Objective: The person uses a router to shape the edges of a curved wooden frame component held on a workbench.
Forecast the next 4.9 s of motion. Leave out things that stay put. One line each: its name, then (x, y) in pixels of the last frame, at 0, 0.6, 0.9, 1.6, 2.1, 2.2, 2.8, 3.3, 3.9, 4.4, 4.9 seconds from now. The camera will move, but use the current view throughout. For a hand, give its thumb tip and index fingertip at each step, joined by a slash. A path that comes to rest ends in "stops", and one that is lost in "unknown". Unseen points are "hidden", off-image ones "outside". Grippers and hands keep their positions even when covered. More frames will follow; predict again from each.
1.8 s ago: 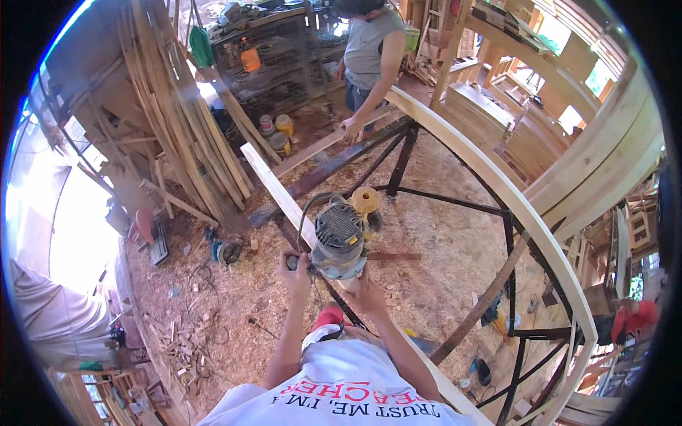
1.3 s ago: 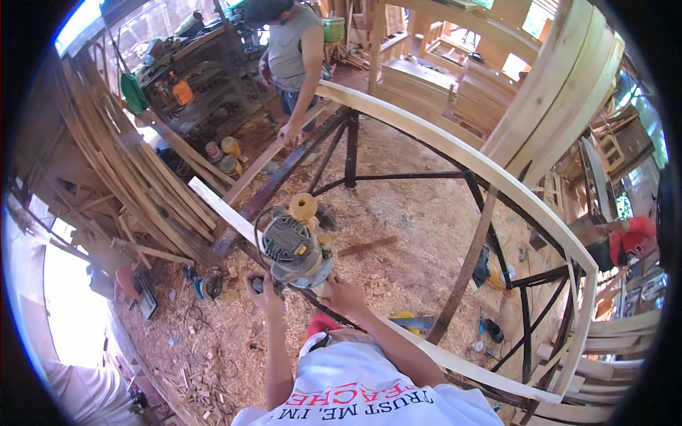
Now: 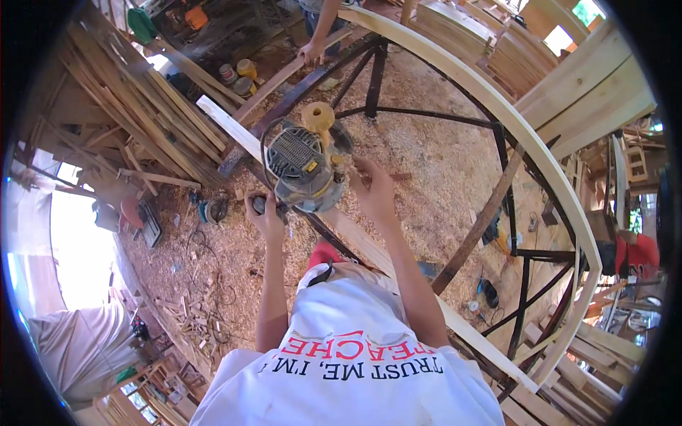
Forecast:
gray and yellow plunge router: (302, 167) (300, 164) (300, 165) (302, 165) (303, 165) (299, 161) (300, 161) (300, 162) (303, 167) (311, 166) (328, 168)
left hand: (269, 193)/(264, 195) (269, 191)/(263, 192) (267, 192)/(262, 194) (270, 193)/(265, 194) (272, 193)/(267, 194) (269, 190)/(264, 191) (269, 189)/(264, 192) (269, 190)/(264, 192) (270, 189)/(265, 190) (273, 193)/(267, 196) (289, 192)/(278, 194)
right hand: (352, 177)/(356, 159) (343, 165)/(341, 156) (339, 166)/(341, 158) (341, 165)/(341, 154) (341, 166)/(343, 154) (337, 161)/(341, 151) (338, 163)/(344, 154) (340, 163)/(340, 153) (337, 167)/(346, 152) (343, 167)/(348, 154) (369, 159)/(369, 145)

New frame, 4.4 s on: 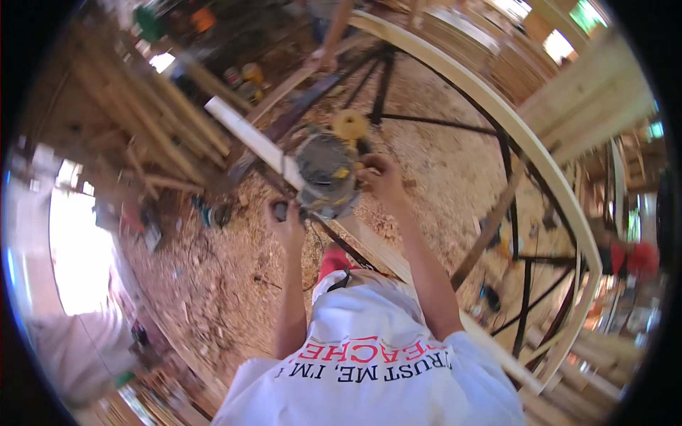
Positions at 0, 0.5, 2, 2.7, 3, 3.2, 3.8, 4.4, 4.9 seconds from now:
gray and yellow plunge router: (325, 174) (342, 176) (337, 174) stops
left hand: (287, 201)/(280, 204) (304, 200)/(293, 202) (304, 200)/(294, 202) (303, 198)/(293, 202) stops
right hand: (357, 174)/(362, 162) (382, 167)/(382, 153) (372, 171)/(371, 158) (372, 171)/(374, 158) (367, 174)/(369, 161) (367, 173)/(371, 161) (366, 173)/(369, 162) (362, 170)/(362, 159) (362, 190)/(369, 177)

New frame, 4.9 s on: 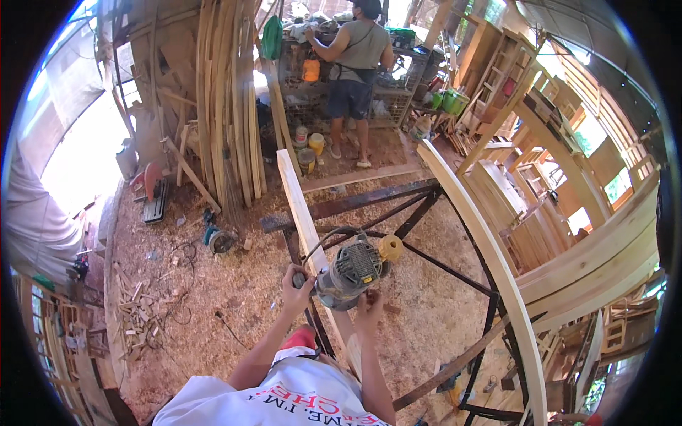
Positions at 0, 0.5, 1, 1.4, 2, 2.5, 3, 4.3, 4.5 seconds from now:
gray and yellow plunge router: (350, 273) (347, 271) (343, 271) (345, 270) (344, 271) (340, 268) (338, 269) stops
left hand: (313, 278)/(305, 275) (311, 279)/(303, 277) (309, 279)/(300, 277) (310, 278)/(302, 276) (308, 276)/(303, 273) (303, 274)/(297, 271) (302, 276)/(296, 271) stops
right hand: (362, 296)/(372, 289) (328, 323)/(349, 311) (329, 321)/(348, 310) (330, 320)/(350, 309) (334, 330)/(350, 313) (355, 341)/(356, 342) (347, 324)/(348, 325) (345, 324)/(344, 324) (347, 334)/(348, 332)

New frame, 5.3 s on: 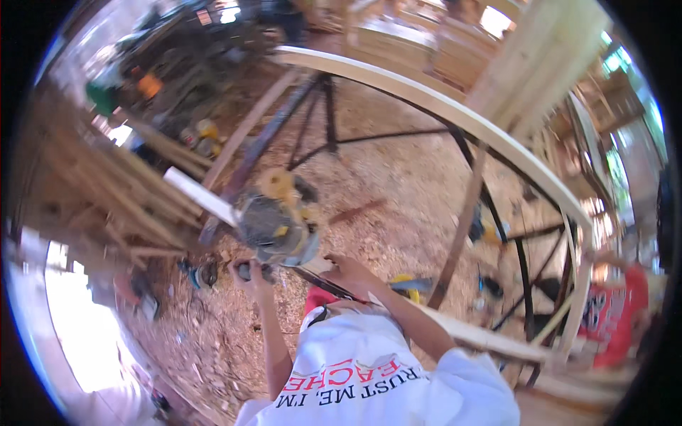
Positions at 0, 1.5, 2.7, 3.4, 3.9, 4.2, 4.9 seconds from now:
gray and yellow plunge router: (274, 226) (263, 229) (279, 230) (281, 225) (283, 225) (293, 223) (306, 225)
left hand: (253, 261)/(246, 262) (245, 259)/(234, 258) (255, 262)/(249, 263) (259, 258)/(251, 259) (259, 258)/(249, 259) (265, 255)/(254, 257) (283, 267)/(275, 262)
right hand: (325, 271)/(331, 258) (331, 279)/(331, 269) (331, 290)/(325, 256) (296, 184)/(295, 171) (296, 188)/(293, 186) (311, 184)/(312, 180) (335, 214)/(341, 198)

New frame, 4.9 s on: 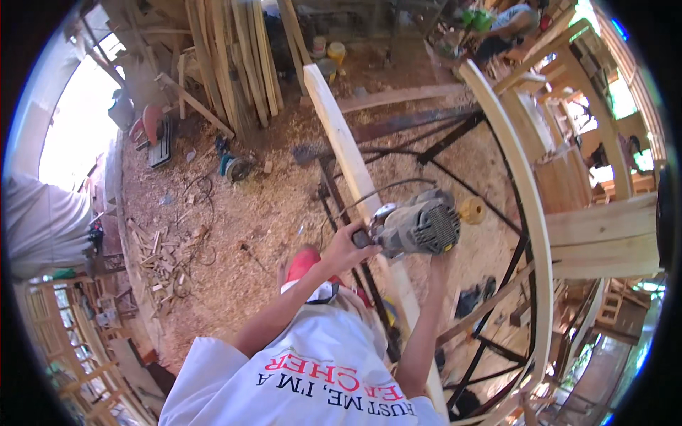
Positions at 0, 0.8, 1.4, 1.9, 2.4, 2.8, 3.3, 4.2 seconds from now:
left hand: (380, 248)/(372, 237) (373, 263)/(377, 248) (397, 180)/(395, 171) (462, 194)/(464, 184) (430, 198)/(454, 178) (450, 198)/(450, 182) (460, 202)/(459, 190) (459, 200)/(458, 189)
right hand: (436, 235)/(444, 225) (385, 261)/(389, 256) (396, 253)/(392, 245) (386, 251)/(385, 246) (380, 248)/(384, 239) (394, 257)/(387, 253) (405, 262)/(398, 256) (404, 262)/(394, 256)

